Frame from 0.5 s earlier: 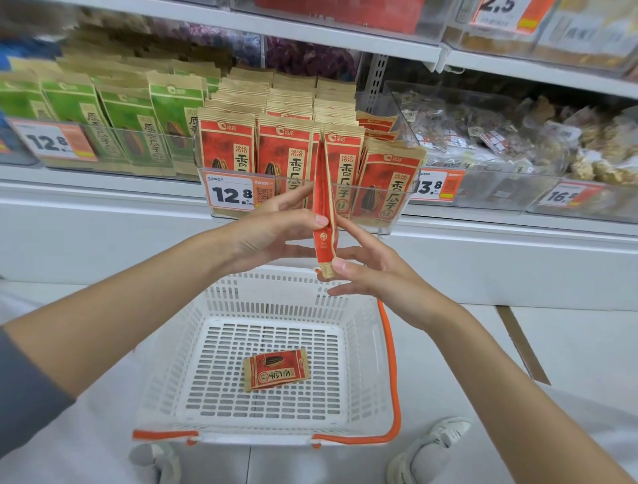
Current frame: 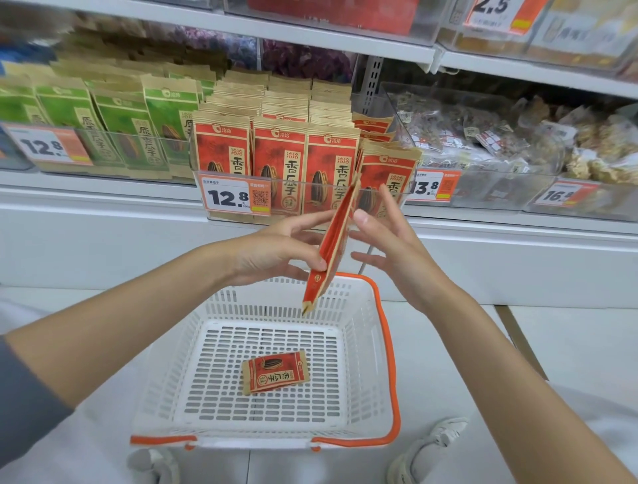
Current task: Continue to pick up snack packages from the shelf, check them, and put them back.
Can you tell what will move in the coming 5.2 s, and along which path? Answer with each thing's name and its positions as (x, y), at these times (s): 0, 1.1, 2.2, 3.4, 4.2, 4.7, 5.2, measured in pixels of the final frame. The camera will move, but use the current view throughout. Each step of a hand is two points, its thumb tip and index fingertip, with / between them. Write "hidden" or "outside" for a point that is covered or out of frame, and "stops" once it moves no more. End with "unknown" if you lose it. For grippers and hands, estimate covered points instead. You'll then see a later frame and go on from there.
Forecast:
red sunflower seed packet: (333, 242) (343, 211) (373, 112) (369, 91) (369, 91) hidden hidden
left hand: (326, 270)/(351, 218) (339, 209)/(349, 200) (336, 114)/(324, 139) (330, 117)/(329, 135) (341, 136)/(320, 154) (300, 126)/(302, 107) (251, 228)/(246, 194)
right hand: (350, 217)/(376, 181) (363, 207)/(366, 199) (384, 103)/(385, 113) (372, 122)/(376, 91) (393, 145)/(389, 161) (399, 145)/(392, 118) (340, 205)/(339, 203)

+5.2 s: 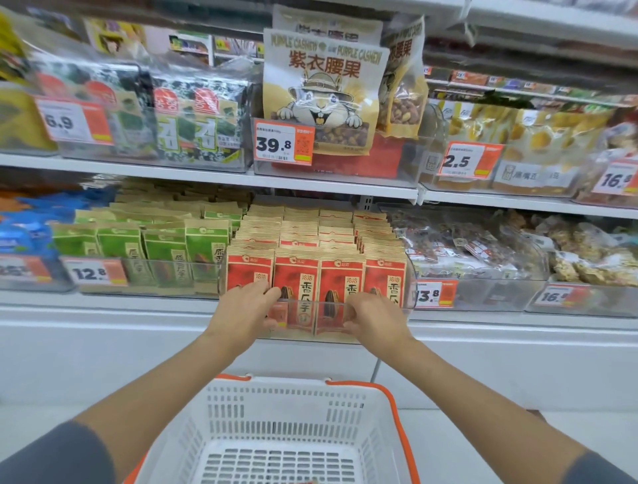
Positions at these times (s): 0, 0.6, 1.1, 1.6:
clear plastic bin of red seed packets: (314, 287) (316, 257) (313, 266) (312, 263)
left hand: (267, 344)/(264, 313) (290, 283)/(281, 262) (285, 289)/(278, 272) (289, 290)/(284, 289)
right hand: (351, 320)/(350, 318) (348, 280)/(350, 278) (343, 289)/(345, 289) (337, 288)/(337, 284)

